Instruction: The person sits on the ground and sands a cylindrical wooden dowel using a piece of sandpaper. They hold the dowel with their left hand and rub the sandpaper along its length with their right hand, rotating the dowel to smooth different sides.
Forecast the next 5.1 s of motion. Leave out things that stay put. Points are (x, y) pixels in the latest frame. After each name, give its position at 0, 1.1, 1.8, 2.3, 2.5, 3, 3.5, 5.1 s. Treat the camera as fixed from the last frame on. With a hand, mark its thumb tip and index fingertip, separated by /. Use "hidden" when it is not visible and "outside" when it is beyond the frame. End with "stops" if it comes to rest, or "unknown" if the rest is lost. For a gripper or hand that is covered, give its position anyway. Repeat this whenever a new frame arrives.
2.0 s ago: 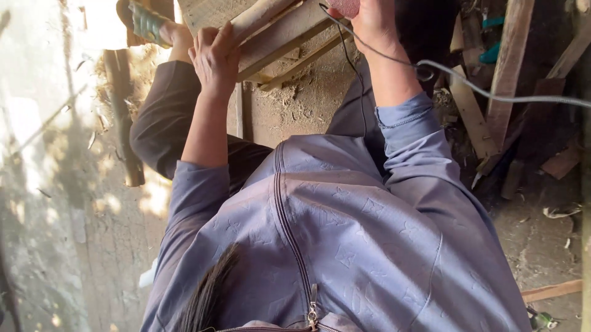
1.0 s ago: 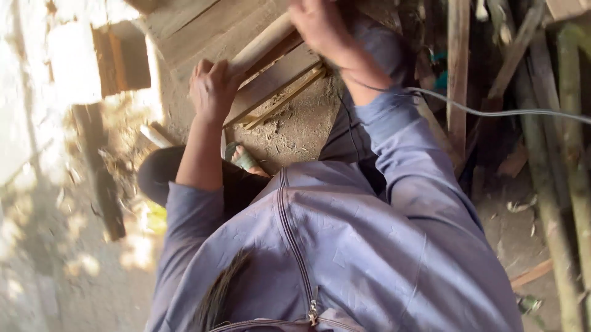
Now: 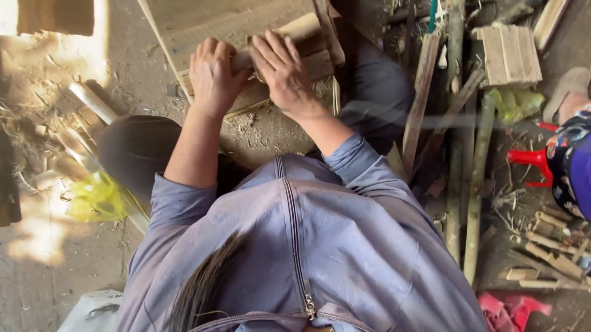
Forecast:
cylindrical wooden dowel: (273, 42) (258, 36) (256, 36) (255, 37) (254, 41) (253, 38) (251, 30) (244, 21)
reddish-brown sandpaper: (261, 53) (318, 5) (258, 48) (294, 22) (291, 24) (253, 41) hidden hidden
left hand: (247, 66)/(229, 54) (241, 67)/(228, 44) (236, 63)/(227, 45) (238, 66)/(228, 46) (239, 66)/(228, 46) (233, 61)/(224, 52) (230, 50)/(222, 42) (217, 50)/(211, 42)
right hand: (266, 55)/(255, 36) (324, 13)/outside (274, 49)/(261, 30) (290, 36)/(272, 17) (304, 24)/outside (265, 43)/(245, 26) (265, 28)/(259, 5) (262, 35)/(243, 19)

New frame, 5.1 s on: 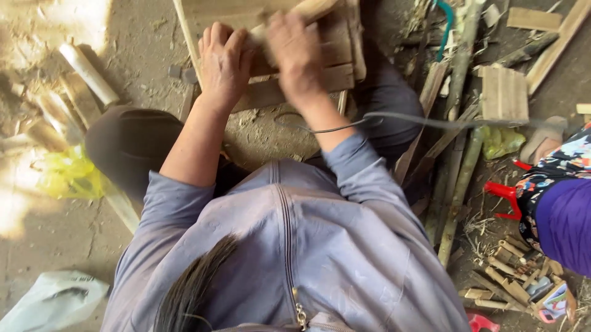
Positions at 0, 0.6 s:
cylindrical wooden dowel: (282, 24) (290, 41)
left hand: (248, 47)/(244, 39) (261, 66)/(251, 46)
right hand: (295, 40)/(279, 21) (361, 28)/(365, 22)

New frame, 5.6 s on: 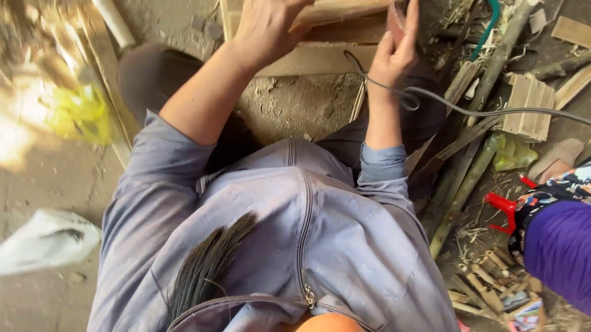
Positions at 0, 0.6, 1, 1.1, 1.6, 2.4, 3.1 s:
cylindrical wooden dowel: hidden (344, 8) (339, 17) (340, 12) (334, 19) (323, 17) (330, 12)
reddish-brown sandpaper: (396, 20) (409, 23) (439, 37) (448, 58) (378, 46) hidden hidden
right hand: (392, 34)/(416, 5) (401, 35)/(425, 10) (431, 45)/(437, 35) (442, 70)/(445, 60) (382, 62)/(383, 54) (390, 16)/(388, 9) (401, 12)/(401, 23)

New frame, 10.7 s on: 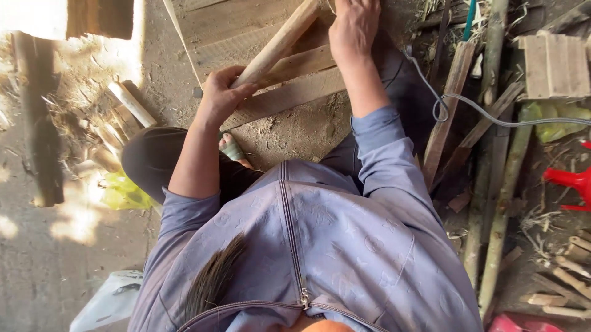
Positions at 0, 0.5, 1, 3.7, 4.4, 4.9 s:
cylindrical wooden dowel: (275, 48) (268, 49) (270, 52) (243, 56) (253, 54) (261, 47)
reddish-brown sandpaper: hidden (333, 3) (327, 9) hidden (309, 24) (304, 21)
left hand: (256, 86)/(256, 74) (253, 86)/(255, 77) (255, 90)/(254, 79) (223, 72)/(236, 76) (239, 82)/(237, 76) (247, 89)/(237, 75)

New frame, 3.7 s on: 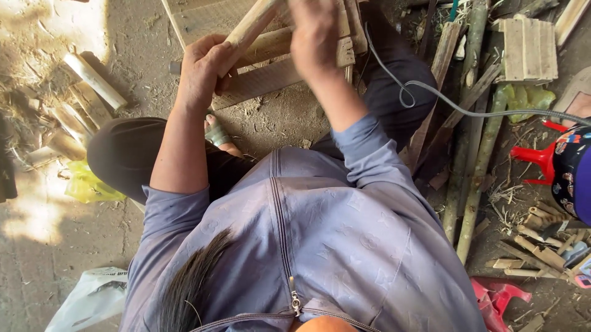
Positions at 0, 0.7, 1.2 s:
cylindrical wooden dowel: (251, 26) (259, 25) (266, 18)
left hand: (229, 44)/(240, 50) (245, 57)/(240, 51) (250, 66)/(238, 50)

